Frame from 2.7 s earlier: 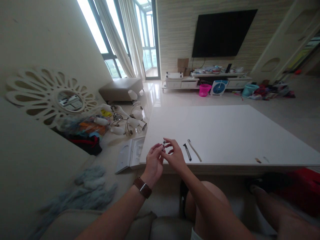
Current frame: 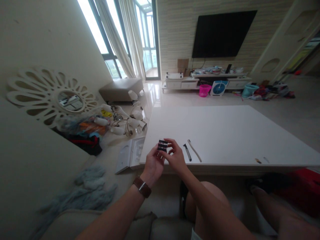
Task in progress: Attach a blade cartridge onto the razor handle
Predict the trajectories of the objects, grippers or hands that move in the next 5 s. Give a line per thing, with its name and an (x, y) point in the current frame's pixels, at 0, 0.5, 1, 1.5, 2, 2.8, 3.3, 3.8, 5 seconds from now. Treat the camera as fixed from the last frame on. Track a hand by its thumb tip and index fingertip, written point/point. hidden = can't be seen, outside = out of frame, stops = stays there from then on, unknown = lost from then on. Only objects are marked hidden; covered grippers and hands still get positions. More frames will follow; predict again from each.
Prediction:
black and silver razor handle: (187, 153) (187, 153) (187, 153) (187, 153) (187, 153) (187, 153) (187, 153) (187, 153) (182, 148)
pack of razor cartridges: (162, 145) (162, 146) (162, 146) (162, 146) (161, 148) (159, 149) (160, 144) (161, 151) (162, 152)
left hand: (159, 146)/(159, 144) (159, 146)/(159, 144) (158, 145)/(159, 145) (158, 145)/(159, 142) (158, 146)/(158, 144) (158, 149)/(159, 149) (177, 164)/(179, 167) unknown
right hand: (161, 151)/(163, 140) (160, 152)/(163, 141) (160, 152)/(163, 141) (160, 153)/(161, 141) (160, 154)/(161, 142) (160, 153)/(162, 146) (162, 146)/(164, 140) (163, 155)/(162, 148) (183, 150)/(181, 148)

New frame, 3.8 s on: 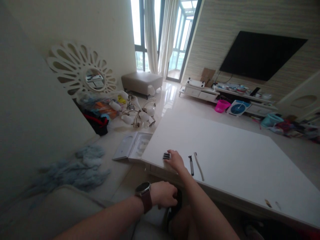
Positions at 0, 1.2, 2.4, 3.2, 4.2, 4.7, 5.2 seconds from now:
black and silver razor handle: (191, 165) (188, 159) (187, 162) (188, 166) (186, 167) (186, 167) (191, 175)
white toothbrush with dark bristles: (199, 167) (199, 167) (199, 167) hidden (194, 161) (189, 162) (189, 163)
right hand: (166, 160)/(167, 152) (188, 161)/(186, 159) (188, 158)/(185, 155) (193, 157)/(192, 156) (193, 164)/(193, 160) (187, 162)/(187, 159) (187, 163)/(187, 161)

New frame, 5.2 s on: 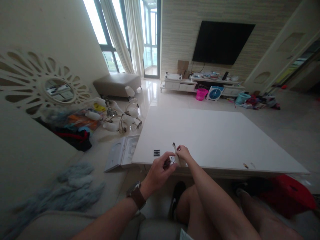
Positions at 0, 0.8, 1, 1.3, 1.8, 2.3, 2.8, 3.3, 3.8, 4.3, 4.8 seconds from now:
black and silver razor handle: (170, 161) (169, 162) (169, 162) (169, 161) (173, 166) (175, 174) (176, 173) (176, 174) (176, 174) (162, 158) (157, 166)
single razor blade cartridge: hidden hidden hidden hidden hidden hidden hidden hidden (159, 154) (161, 142) (168, 142)
left hand: (176, 164)/(176, 158) (175, 164)/(175, 158) (175, 164)/(174, 158) (175, 164)/(175, 157) (178, 168)/(172, 174) (180, 177)/(173, 182) (178, 177)/(174, 180) (178, 178)/(173, 180) (178, 178)/(173, 180) (168, 156)/(167, 162) (162, 153)/(159, 160)
right hand: (177, 153)/(177, 151) (176, 153)/(177, 150) (176, 151)/(177, 150) (177, 150)/(177, 149) (176, 149)/(175, 148) (163, 153)/(162, 153) (158, 157)/(157, 157) (160, 157)/(158, 158) (160, 157)/(159, 157) (161, 143)/(163, 144) (169, 145)/(172, 145)

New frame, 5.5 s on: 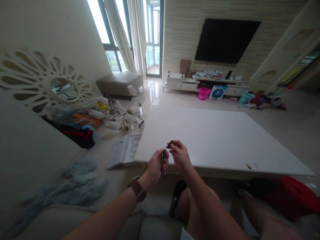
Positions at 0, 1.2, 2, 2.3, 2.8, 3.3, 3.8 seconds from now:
black and silver razor handle: (163, 163) (165, 159) (165, 158) (165, 158) (166, 158) (166, 158) (166, 156)
right hand: (170, 144)/(172, 143) (172, 144)/(176, 145) (172, 144)/(175, 149) (173, 144)/(174, 148) (172, 144)/(170, 144) stops

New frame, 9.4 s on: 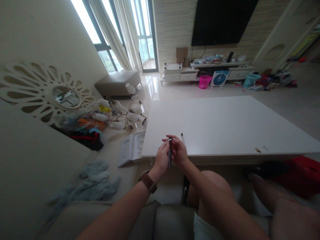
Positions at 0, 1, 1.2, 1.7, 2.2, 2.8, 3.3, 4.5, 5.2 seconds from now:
black and silver razor handle: (170, 154) (170, 150) stops
left hand: (171, 141)/(173, 144) (173, 143)/(174, 148) (172, 142)/(172, 150) stops

